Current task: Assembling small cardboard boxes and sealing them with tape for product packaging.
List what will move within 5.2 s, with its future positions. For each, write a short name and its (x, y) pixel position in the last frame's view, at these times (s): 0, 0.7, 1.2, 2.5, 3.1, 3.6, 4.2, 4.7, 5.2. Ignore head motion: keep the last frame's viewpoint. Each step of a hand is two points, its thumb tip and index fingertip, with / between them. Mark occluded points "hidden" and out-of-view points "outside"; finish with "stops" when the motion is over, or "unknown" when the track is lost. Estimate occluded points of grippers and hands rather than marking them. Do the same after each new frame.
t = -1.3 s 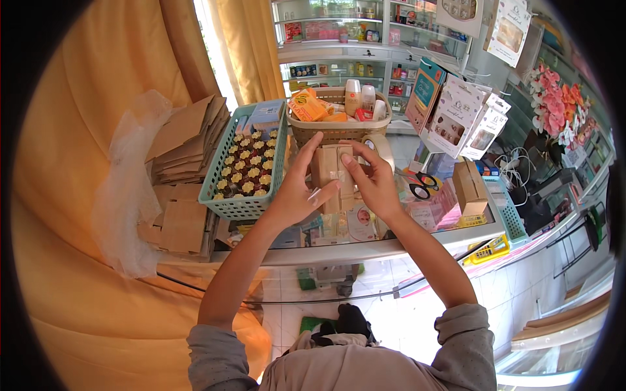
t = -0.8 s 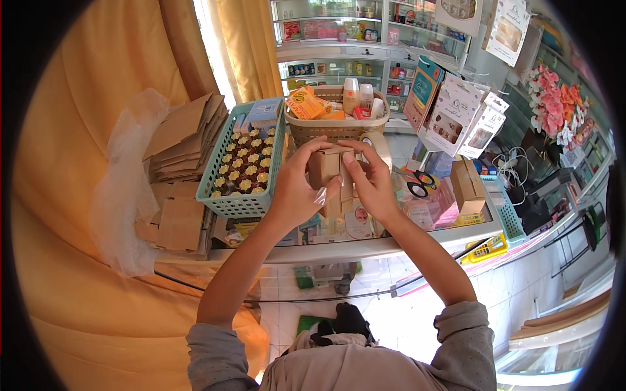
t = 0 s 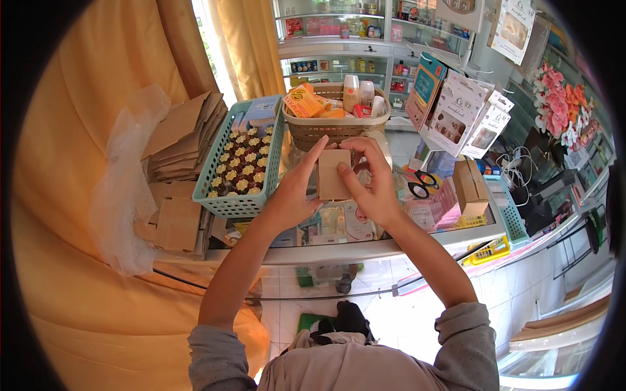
left hand: (329, 200)/(326, 137) (325, 179)/(322, 168) (316, 167)/(308, 165) (337, 195)/(329, 157) (340, 203)/(326, 156) (339, 209)/(323, 150) (343, 211)/(323, 149) (345, 210)/(323, 150) (330, 180)/(321, 146)
right hand: (343, 168)/(343, 147) (341, 169)/(346, 174) (354, 180)/(354, 167) (349, 215)/(330, 149) (342, 221)/(321, 154) (319, 184)/(326, 145) (324, 180)/(337, 142) (330, 177)/(337, 147) (340, 176)/(337, 164)

